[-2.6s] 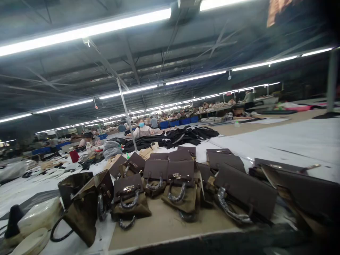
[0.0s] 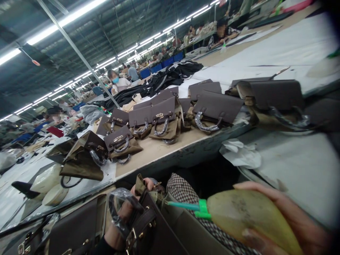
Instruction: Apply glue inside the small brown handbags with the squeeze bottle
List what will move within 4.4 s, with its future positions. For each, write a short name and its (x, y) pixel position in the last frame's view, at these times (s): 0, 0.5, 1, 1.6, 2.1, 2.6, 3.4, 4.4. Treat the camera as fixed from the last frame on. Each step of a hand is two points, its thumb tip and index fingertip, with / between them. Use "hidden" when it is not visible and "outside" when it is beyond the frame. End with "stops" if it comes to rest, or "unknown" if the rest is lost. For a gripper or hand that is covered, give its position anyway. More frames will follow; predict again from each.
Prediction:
yellow glue squeeze bottle with green nozzle: hidden hidden (266, 207) (246, 197) (260, 211) (271, 228) (275, 219) (255, 220)
small brown handbag: (159, 230) (161, 228) (179, 224) (183, 223) (183, 229) (185, 234) (182, 215) (188, 237)
left hand: (150, 197)/(148, 190) (153, 198)/(150, 190) (165, 190)/(171, 181) (177, 188)/(176, 183) (178, 191)/(176, 185) (179, 192)/(179, 188) (164, 202)/(172, 188) (177, 249)/(181, 242)

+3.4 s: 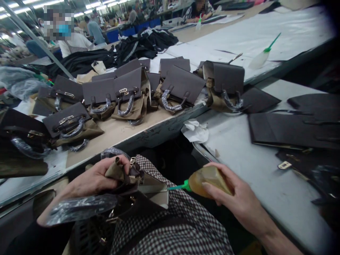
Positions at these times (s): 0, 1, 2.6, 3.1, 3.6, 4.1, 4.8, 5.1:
yellow glue squeeze bottle with green nozzle: (208, 182) (195, 184) (213, 182) (197, 190) (195, 188) (201, 189) (206, 214) (215, 227)
small brown handbag: (133, 198) (138, 216) hidden hidden hidden (133, 216) (134, 221) (135, 222)
left hand: (115, 189)/(126, 173) (125, 231)/(129, 224) unknown
right hand: (204, 180)/(205, 169) (191, 184)/(192, 173) (215, 177)/(210, 176) (192, 190)/(193, 177) (190, 187)/(192, 177) (195, 182)/(196, 182) (200, 205)/(197, 206) (211, 217)/(202, 210)

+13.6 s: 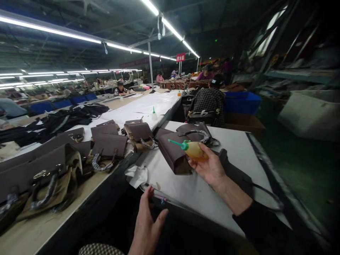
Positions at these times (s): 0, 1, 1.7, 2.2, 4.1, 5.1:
yellow glue squeeze bottle with green nozzle: (195, 151) (175, 215) (123, 225) (99, 220) outside outside
left hand: (161, 208)/(150, 188) outside outside outside/(103, 246) outside outside
right hand: (199, 145)/(196, 145) (176, 202)/(162, 204) (128, 206)/(109, 224) (105, 204)/(86, 216) (71, 226)/outside outside

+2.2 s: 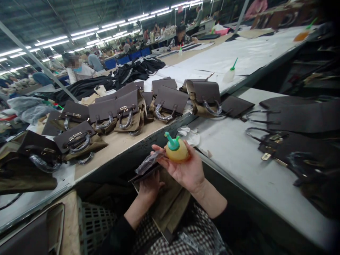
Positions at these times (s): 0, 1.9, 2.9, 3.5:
yellow glue squeeze bottle with green nozzle: (176, 149) (148, 154) (182, 194) (180, 198)
small brown handbag: (162, 195) (128, 198) (138, 215) (140, 206)
left hand: (162, 185)/(161, 168) (130, 162)/(127, 163) (138, 216)/(134, 222) (143, 209)/(147, 208)
right hand: (181, 141)/(166, 143) (156, 144)/(137, 150) (183, 180)/(169, 186) (181, 181)/(171, 185)

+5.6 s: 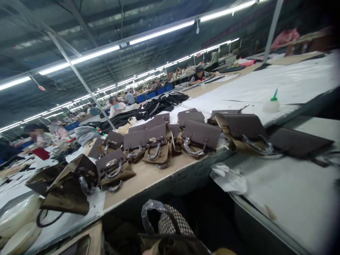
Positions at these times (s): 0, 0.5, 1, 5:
small brown handbag: hidden (161, 237) outside outside

